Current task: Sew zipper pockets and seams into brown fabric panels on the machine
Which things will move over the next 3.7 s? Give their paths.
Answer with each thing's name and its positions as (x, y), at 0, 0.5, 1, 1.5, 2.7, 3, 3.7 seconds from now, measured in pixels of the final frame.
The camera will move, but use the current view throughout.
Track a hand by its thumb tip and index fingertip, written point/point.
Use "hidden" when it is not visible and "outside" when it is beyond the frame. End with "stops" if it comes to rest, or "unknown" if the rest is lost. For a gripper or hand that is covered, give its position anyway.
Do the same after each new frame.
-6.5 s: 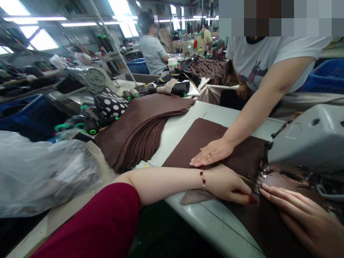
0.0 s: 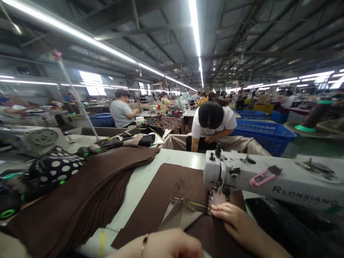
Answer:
brown fabric panel with zipper pocket: (192, 206) (202, 209) (203, 213) (204, 211) (205, 202) (205, 199) (204, 198)
right hand: (227, 222)/(211, 212) (227, 221)/(214, 213) (227, 221)/(213, 210) (227, 221)/(213, 211) (226, 212)/(215, 200) (226, 209)/(215, 198) (226, 209)/(214, 198)

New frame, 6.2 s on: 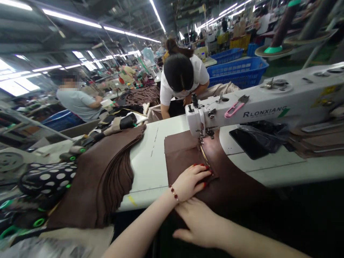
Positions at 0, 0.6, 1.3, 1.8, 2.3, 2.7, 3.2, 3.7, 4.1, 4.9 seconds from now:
brown fabric panel with zipper pocket: (211, 174) (195, 169) (197, 171) (198, 171) (200, 172) (200, 173) (204, 173) (204, 169) (206, 171) (204, 173)
left hand: (206, 183)/(211, 173) (180, 181)/(185, 170) (175, 177)/(181, 169) (171, 177)/(179, 166) (200, 177)/(203, 174) (197, 175)/(201, 172) (200, 172)/(201, 171) (196, 166)/(195, 166) (197, 166)/(196, 165) (201, 169)/(200, 169)

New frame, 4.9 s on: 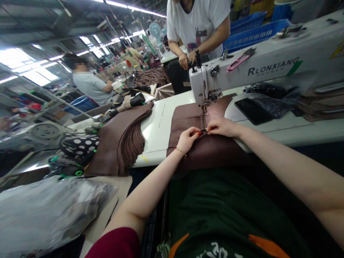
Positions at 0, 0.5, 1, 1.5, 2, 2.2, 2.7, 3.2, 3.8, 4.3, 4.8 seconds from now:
left hand: (202, 133)/(201, 134) (202, 134)/(202, 134) (203, 137)/(204, 138) (204, 138)/(205, 138) (204, 140)/(204, 140) (203, 145)/(206, 143) (195, 150)/(205, 143) (165, 157)/(172, 149) (165, 159)/(171, 150) (197, 147)/(208, 140) (196, 146)/(208, 141)
right hand: (209, 133)/(208, 134) (205, 135)/(209, 135) (206, 138)/(207, 138) (208, 139)/(207, 138) (213, 139)/(207, 139) (216, 141)/(208, 140) (214, 141)/(208, 141) (220, 144)/(209, 144) (222, 151)/(210, 143) (219, 149)/(209, 142) (249, 158)/(242, 156)

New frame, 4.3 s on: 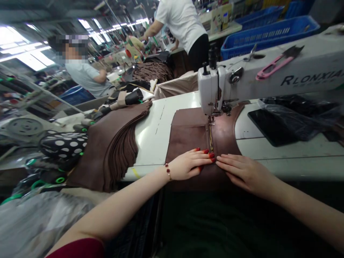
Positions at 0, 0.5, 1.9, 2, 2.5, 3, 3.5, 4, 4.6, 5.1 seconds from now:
brown fabric panel with zipper pocket: (207, 149) (208, 156) (207, 154) (208, 155) (208, 155) (209, 154) (209, 154) (209, 156) (209, 158) (206, 156)
left hand: (202, 168)/(216, 162) (200, 167)/(216, 164) (214, 163)/(215, 160) (213, 163)/(215, 160) (214, 160)/(216, 159) (214, 161)/(217, 158) (215, 162)/(217, 160) (215, 162)/(217, 161) (197, 179)/(206, 164) (160, 173)/(169, 165)
right hand: (229, 174)/(216, 164) (267, 192)/(256, 185) (219, 161)/(221, 162) (219, 161)/(222, 162) (219, 160)/(219, 161) (221, 159)/(220, 160) (225, 164)/(221, 161) (230, 178)/(219, 171) (231, 175)/(217, 166) (231, 176)/(217, 167)

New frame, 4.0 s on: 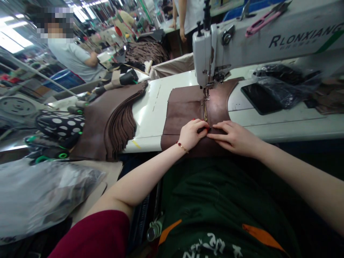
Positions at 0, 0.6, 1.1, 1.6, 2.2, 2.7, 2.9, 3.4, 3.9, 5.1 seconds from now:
brown fabric panel with zipper pocket: (202, 124) (202, 125) (200, 125) (200, 121) (200, 120) (201, 117) (200, 115) (200, 109) (201, 103) (205, 115)
left hand: (207, 130)/(209, 129) (191, 144)/(199, 131) (157, 143)/(165, 136) (195, 125)/(202, 115) (202, 125)/(208, 112) (201, 116)/(206, 105) (198, 115)/(205, 105) (193, 113)/(204, 105) (194, 107)/(203, 99) (206, 112)/(207, 106)
right hand: (220, 141)/(210, 136) (220, 139)/(208, 132) (221, 141)/(209, 133) (220, 138)/(209, 132) (221, 133)/(209, 127) (219, 123)/(207, 118) (217, 120)/(206, 114) (216, 109)/(206, 106) (217, 106)/(208, 101) (220, 100)/(216, 99)

